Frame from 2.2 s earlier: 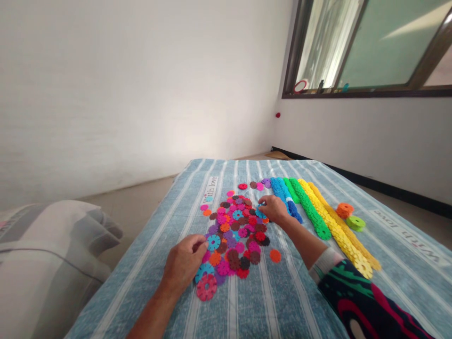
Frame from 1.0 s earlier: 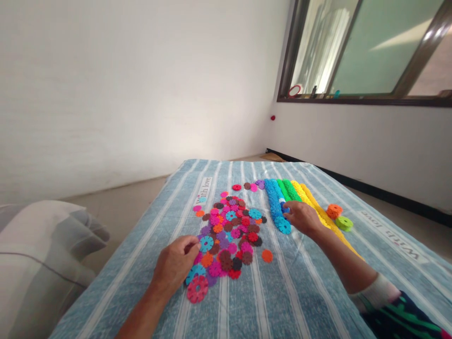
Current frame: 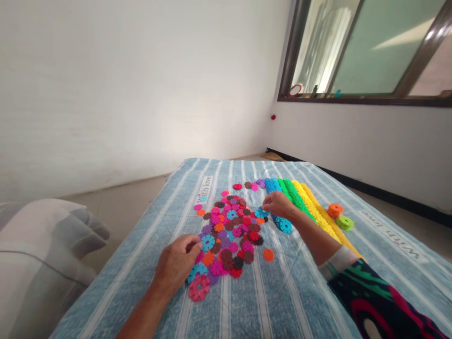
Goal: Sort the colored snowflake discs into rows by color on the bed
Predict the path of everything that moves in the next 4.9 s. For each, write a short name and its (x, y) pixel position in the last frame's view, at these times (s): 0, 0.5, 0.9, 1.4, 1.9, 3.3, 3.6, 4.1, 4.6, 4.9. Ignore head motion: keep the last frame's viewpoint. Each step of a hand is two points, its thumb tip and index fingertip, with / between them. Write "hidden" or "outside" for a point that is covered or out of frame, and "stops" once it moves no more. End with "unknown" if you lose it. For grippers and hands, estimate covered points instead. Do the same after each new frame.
small light blue snowflake disc: (263, 209) (286, 220) hidden hidden hidden hidden hidden hidden hidden hidden
large light blue snowflake disc: (259, 214) (259, 214) (259, 214) (259, 214) (259, 213) hidden (287, 233) stops
left hand: (201, 244)/(202, 246) (201, 244)/(201, 244) (201, 244)/(202, 246) (200, 244)/(202, 246) (199, 245)/(201, 246) (200, 246)/(203, 246) (200, 248)/(203, 247) (209, 247)/(207, 244) stops
right hand: (264, 208)/(263, 210) (286, 222)/(283, 222) (284, 216)/(284, 216) (282, 225)/(284, 214) (264, 214)/(265, 211) (276, 229)/(274, 231) (262, 245)/(260, 251) stops

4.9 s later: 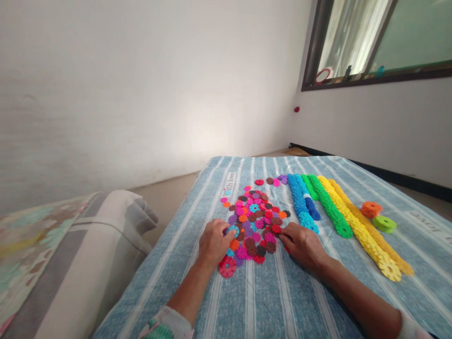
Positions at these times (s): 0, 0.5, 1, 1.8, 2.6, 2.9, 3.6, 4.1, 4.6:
large light blue snowflake disc: (232, 232) (232, 233) (249, 227) (313, 225) (312, 229) stops
small purple snowflake disc: hidden hidden hidden (231, 221) (231, 221) (231, 221) (231, 217) (230, 227) (245, 212)
left hand: (232, 230)/(231, 231) (222, 225)/(227, 226) (222, 225)/(227, 225) (224, 225)/(226, 225) (227, 230)/(229, 227) (225, 228)/(228, 225) (223, 227)/(226, 219) (227, 226)/(229, 221) (225, 222)/(227, 226)
right hand: (281, 235)/(280, 241) (231, 237)/(235, 230) (252, 223)/(251, 226) (313, 221)/(310, 222) (264, 236)/(267, 246) (246, 233)/(244, 236) (229, 230)/(233, 227) (234, 226)/(234, 226) (249, 211)/(251, 215)

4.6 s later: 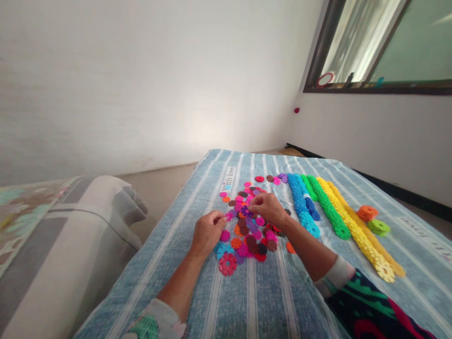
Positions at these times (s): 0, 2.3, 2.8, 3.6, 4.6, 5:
small purple snowflake disc: (248, 208) (278, 177) (282, 178) stops
left hand: (225, 218)/(226, 222) (224, 220)/(223, 220) (224, 220)/(225, 219) (225, 219)/(226, 220) (226, 221)/(227, 221) (216, 218)/(217, 220)
right hand: (251, 208)/(252, 212) (274, 173)/(276, 171) (263, 187)/(261, 187) (283, 234)/(281, 242) (284, 238)/(280, 244) (284, 240)/(280, 247)

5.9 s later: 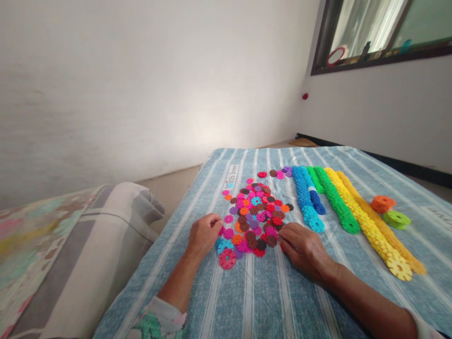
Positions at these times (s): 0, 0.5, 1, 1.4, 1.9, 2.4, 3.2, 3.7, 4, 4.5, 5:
large pinkish-red snowflake disc: (227, 259) (222, 260) (226, 261) (234, 246) (272, 171) (258, 172) stops
red snowflake disc: hidden hidden hidden hidden hidden hidden (260, 185) (259, 184) (259, 184) (259, 180) (263, 173)
right hand: (280, 238)/(277, 245) (217, 272)/(223, 254) (219, 273)/(226, 260) (232, 252)/(229, 245) (269, 174)/(269, 169) (256, 173)/(258, 169) (256, 176)/(257, 172) (257, 185)/(259, 183) (256, 185)/(258, 183) (256, 175)/(258, 175) (261, 167)/(263, 166)

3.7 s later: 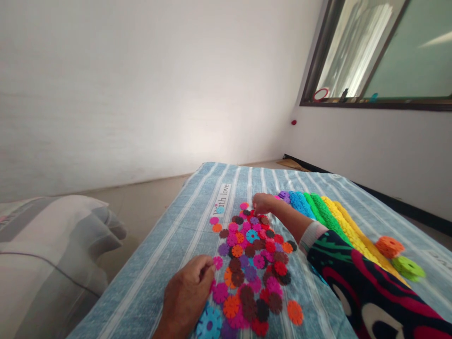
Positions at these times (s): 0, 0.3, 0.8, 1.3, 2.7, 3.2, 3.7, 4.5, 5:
red snowflake disc: (256, 211) (256, 211) (257, 206) (261, 197) hidden (264, 197) stops
light blue snowflake disc: (252, 235) (252, 235) (252, 235) (252, 235) (252, 235) (253, 236) (255, 233) (332, 265) (336, 277)
left hand: (210, 267)/(213, 274) (211, 267)/(214, 274) (211, 267)/(215, 274) (211, 267)/(214, 274) (212, 267)/(214, 272) (212, 266)/(214, 271) (214, 265)/(215, 270) (215, 261)/(215, 265) (215, 265)/(217, 268)
right hand: (255, 213)/(256, 209) (253, 212)/(255, 209) (254, 200)/(255, 199) (259, 190)/(261, 189) (252, 207)/(248, 202) (257, 241)/(253, 235) (256, 240)/(252, 240) (331, 262)/(327, 265) (308, 270)/(306, 278)

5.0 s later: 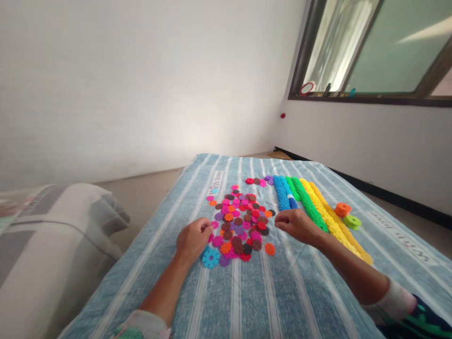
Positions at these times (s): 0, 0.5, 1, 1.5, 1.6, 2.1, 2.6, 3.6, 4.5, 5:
large light blue snowflake disc: (210, 257) (209, 259) (214, 258) (296, 224) (297, 224) (298, 229) (303, 230) stops
small light blue snowflake disc: hidden hidden (205, 250) (205, 250) (205, 250) (205, 250) (205, 250) (205, 250) (207, 252) (222, 239)
left hand: (210, 227)/(212, 230) (208, 229)/(211, 232) (209, 228)/(211, 232) (210, 226)/(210, 229) (210, 225)/(210, 229) (209, 226)/(210, 229) (209, 226)/(209, 228) (214, 231)/(213, 236) (203, 261)/(203, 258) (222, 242)/(214, 246)
right hand: (278, 224)/(276, 230) (210, 267)/(214, 259) (219, 255)/(219, 259) (293, 216)/(291, 220) (296, 216)/(294, 220) (294, 222)/(297, 213) (289, 230)/(292, 215) (270, 255)/(269, 265) (267, 258)/(269, 270) (266, 255)/(265, 262)

